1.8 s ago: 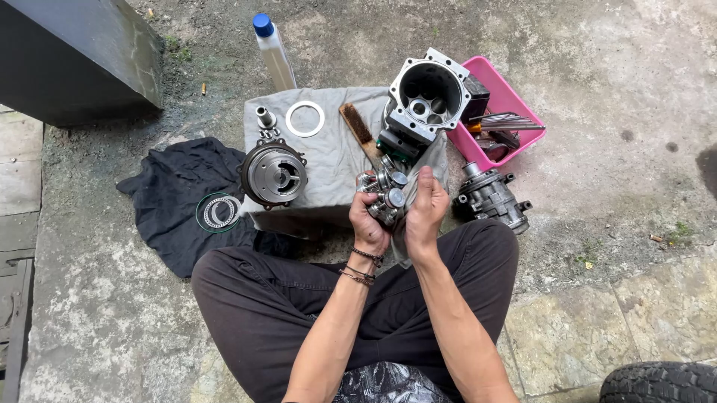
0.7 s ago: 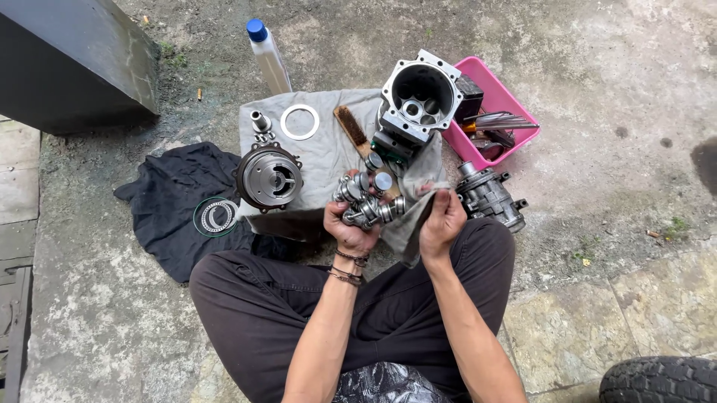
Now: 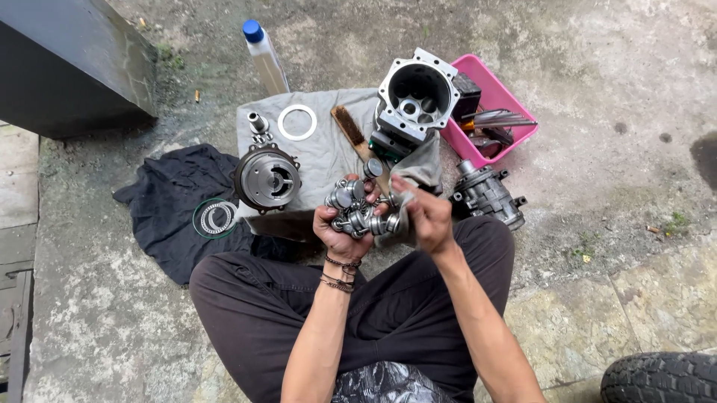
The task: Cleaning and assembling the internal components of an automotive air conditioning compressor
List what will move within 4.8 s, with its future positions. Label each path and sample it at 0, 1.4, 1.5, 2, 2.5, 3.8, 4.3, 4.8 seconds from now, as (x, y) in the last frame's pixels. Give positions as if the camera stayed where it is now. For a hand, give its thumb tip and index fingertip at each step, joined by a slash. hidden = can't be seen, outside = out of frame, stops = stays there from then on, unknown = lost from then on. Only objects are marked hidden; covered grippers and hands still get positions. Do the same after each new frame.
steel piston and wobble plate assembly: (360, 207) (365, 220) (367, 220) (364, 218) (383, 224) (390, 231) stops
left hand: (330, 216)/(354, 179) (338, 218)/(359, 197) (335, 220)/(363, 190) (338, 220)/(362, 189) (364, 235)/(380, 199) (378, 250)/(377, 168) (379, 238)/(380, 167) (379, 239)/(378, 167)
right hand: (405, 201)/(388, 185) (389, 201)/(376, 179) (394, 188)/(382, 177) (389, 191)/(378, 167) (406, 181)/(398, 197) (388, 191)/(389, 176) (392, 203)/(385, 194) (395, 205)/(385, 192)

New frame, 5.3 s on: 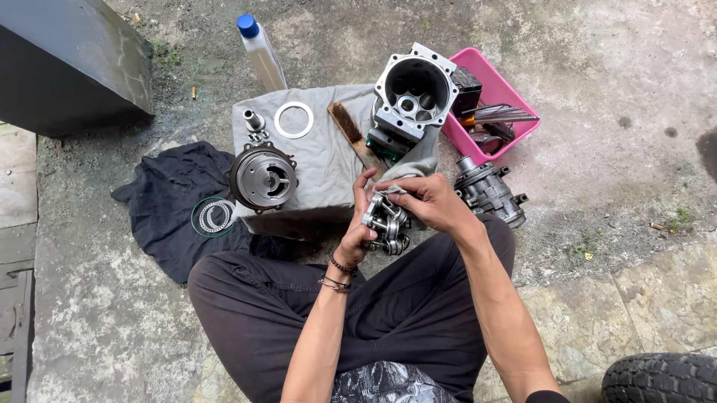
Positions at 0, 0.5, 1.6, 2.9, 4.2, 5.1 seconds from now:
steel piston and wobble plate assembly: (387, 223) (389, 226) (383, 221) (368, 208) (368, 202) (381, 202)
left hand: (374, 239)/(374, 165) (380, 231)/(378, 160) (369, 236)/(375, 166) (338, 207)/(366, 174) (335, 203)/(358, 166) (352, 213)/(364, 178)
right hand: (391, 198)/(381, 188) (390, 215)/(383, 209) (422, 177)/(413, 170) (408, 199)/(378, 193) (407, 207)/(405, 187) (402, 193)/(413, 180)

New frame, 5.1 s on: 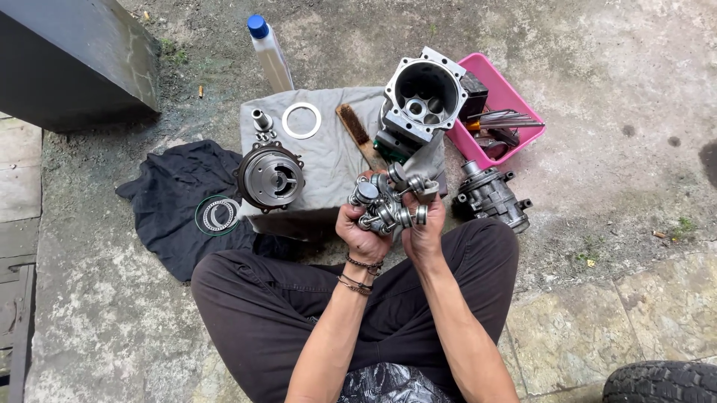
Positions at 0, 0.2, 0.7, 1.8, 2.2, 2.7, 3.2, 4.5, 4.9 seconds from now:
steel piston and wobble plate assembly: (384, 203) (387, 203) (382, 202) (379, 198) (374, 199) (378, 203) (380, 200) (383, 202) (376, 190)
left hand: (355, 213)/(368, 178) (357, 212)/(370, 178) (351, 205)/(367, 184) (347, 200)/(367, 184) (344, 202)/(362, 189) (348, 203)/(360, 189) (347, 206)/(373, 177) (364, 211)/(362, 181) (343, 198)/(364, 172)
right hand: (405, 194)/(417, 181) (404, 194)/(417, 183) (402, 210)/(408, 184) (408, 189)/(410, 178) (439, 187)/(439, 183) (393, 201)/(412, 177) (403, 200)/(421, 178) (399, 189)/(418, 187) (428, 192)/(447, 183)

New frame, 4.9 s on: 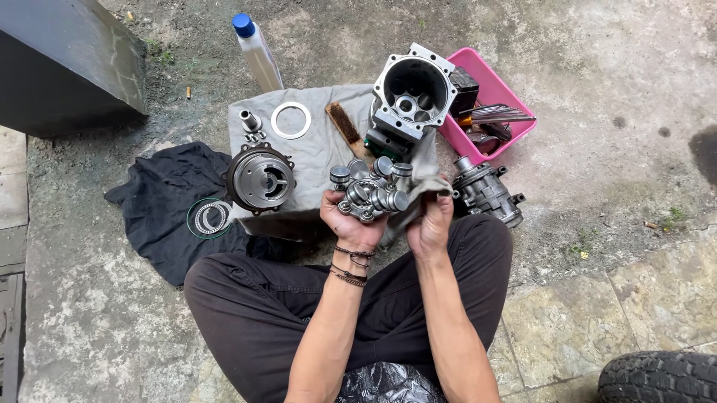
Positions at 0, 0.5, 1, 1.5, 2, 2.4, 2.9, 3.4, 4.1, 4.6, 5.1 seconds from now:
steel piston and wobble plate assembly: (369, 188) (370, 184) (370, 183) (364, 179) (365, 182) (369, 180) (367, 181) (369, 179) (371, 174) (358, 164) (357, 174)
light grey cloth: (423, 179) (417, 190) (420, 180) (411, 186) (414, 179) (412, 187) (412, 190) (416, 188) (423, 185) (410, 183) (406, 173)
left hand: (336, 197)/(357, 170) (343, 188)/(349, 173) (347, 198)/(348, 193) (352, 191)/(336, 167) (365, 198)/(343, 172) (369, 192)/(349, 164) (368, 195)/(344, 170) (373, 191)/(349, 166) (369, 180)/(350, 159) (347, 168)/(331, 150) (362, 187)/(339, 160)
right hand: (421, 189)/(440, 179) (382, 205)/(404, 178) (393, 190)/(416, 174) (377, 207)/(403, 178) (380, 200)/(402, 188) (384, 200)/(407, 166) (390, 202)/(415, 189) (388, 208)/(413, 185) (412, 201)/(423, 181) (385, 210)/(385, 198) (373, 198)/(364, 188)

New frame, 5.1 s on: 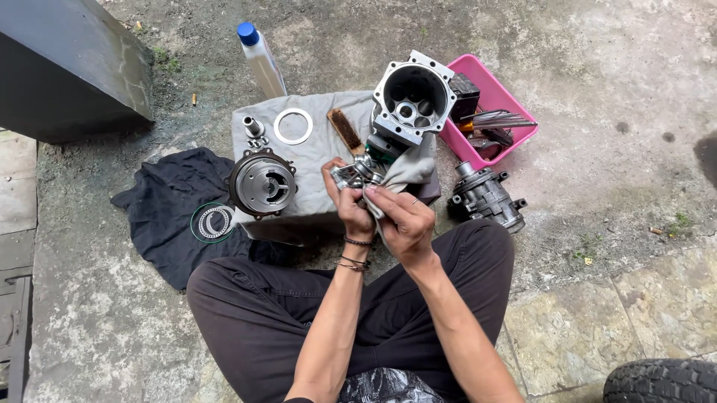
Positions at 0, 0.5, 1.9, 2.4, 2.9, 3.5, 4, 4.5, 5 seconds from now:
steel piston and wobble plate assembly: (357, 177) (364, 183) (316, 227) (300, 235) (285, 236) (272, 246) (278, 248) (287, 238) (286, 242)
light grey cloth: (406, 176) (409, 192) stops
left hand: (362, 189)/(340, 163) (340, 193)/(340, 167) (287, 246)/(288, 207) (273, 252)/(274, 212) (250, 256)/(258, 212) (244, 264)/(249, 225) (268, 262)/(261, 224) (288, 257)/(273, 221) (288, 260)/(273, 222)
right hand: (373, 200)/(364, 191) (420, 184)/(419, 177) outside outside (295, 264)/(316, 208) (281, 272)/(294, 249) (280, 288)/(285, 235) (285, 256)/(298, 250) (284, 254)/(300, 251)

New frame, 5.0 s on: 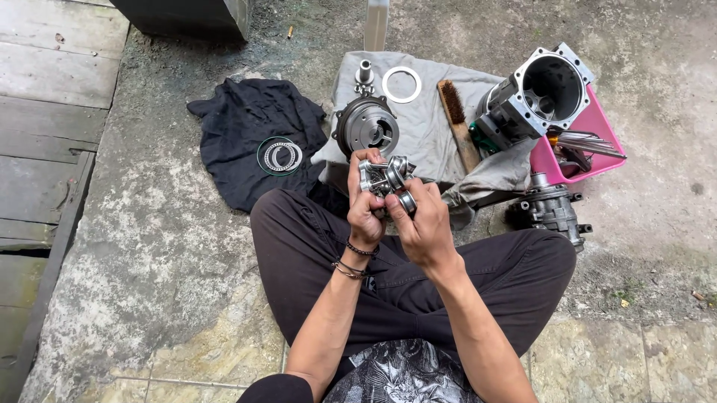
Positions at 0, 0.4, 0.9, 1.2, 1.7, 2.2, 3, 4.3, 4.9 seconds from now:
steel piston and wobble plate assembly: (385, 186) (379, 192) (322, 179) (297, 169) (289, 167) (302, 160) (292, 170) (253, 114) (270, 127)
left hand: (381, 204)/(375, 164) (371, 213)/(368, 173) (313, 201)/(311, 164) (283, 190)/(284, 160) (267, 183)/(269, 149) (296, 170)/(296, 129) (297, 155)/(295, 144) (250, 106)/(246, 105) (269, 126)/(256, 123)
right hand: (386, 196)/(395, 199) (370, 201)/(384, 205) (315, 197)/(332, 192) (290, 189)/(309, 185) (285, 196)/(299, 140) (286, 185)/(306, 130) (280, 196)/(290, 147) (256, 173)/(270, 138) (271, 146)/(290, 132)

